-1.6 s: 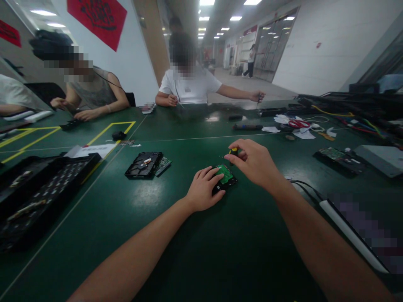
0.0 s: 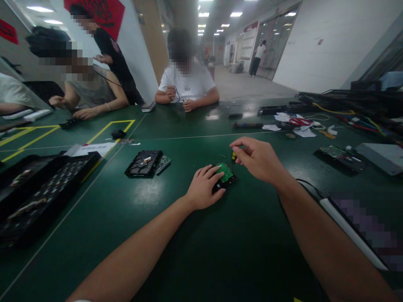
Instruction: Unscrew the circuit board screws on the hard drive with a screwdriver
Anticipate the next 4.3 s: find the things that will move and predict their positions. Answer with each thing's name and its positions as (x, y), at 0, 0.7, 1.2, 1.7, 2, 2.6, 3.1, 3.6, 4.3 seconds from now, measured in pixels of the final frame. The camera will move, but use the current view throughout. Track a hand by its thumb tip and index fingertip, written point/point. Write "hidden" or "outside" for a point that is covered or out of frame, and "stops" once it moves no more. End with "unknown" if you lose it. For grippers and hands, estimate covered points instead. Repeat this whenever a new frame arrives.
right hand: (233, 149)/(230, 149) (234, 146)/(232, 147) (236, 147)/(234, 146) (233, 148)/(233, 146) (236, 147)/(233, 145) (237, 147)/(236, 145) (236, 146)/(233, 145) (235, 147)/(231, 145) (233, 150)/(239, 149)

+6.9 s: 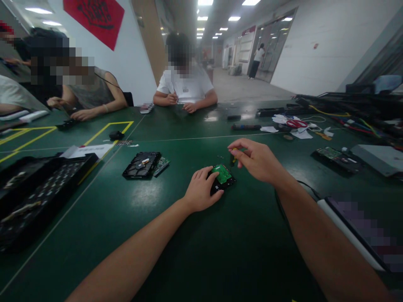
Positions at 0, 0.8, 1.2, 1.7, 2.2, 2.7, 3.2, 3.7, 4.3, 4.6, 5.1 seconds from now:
right hand: (232, 151)/(229, 150) (229, 153)/(227, 153) (231, 150)/(229, 152) (230, 152)/(237, 150) (234, 149)/(231, 146) (233, 149)/(230, 147) (234, 147)/(234, 144) (229, 149)/(234, 149) (233, 146)/(231, 146) (234, 144)/(232, 144) (237, 143)/(231, 145)

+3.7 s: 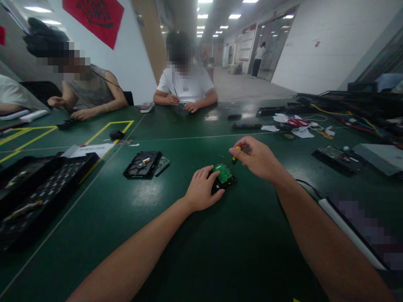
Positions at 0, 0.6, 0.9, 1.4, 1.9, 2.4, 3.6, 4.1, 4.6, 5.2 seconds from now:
right hand: (229, 148)/(234, 148) (233, 145)/(231, 146) (234, 143)/(232, 143) (237, 143)/(231, 144) (238, 140)/(235, 147) (235, 145)/(233, 153) (236, 140)/(234, 147) (245, 135)/(232, 151) (241, 136)/(232, 148) (232, 143)/(232, 148)

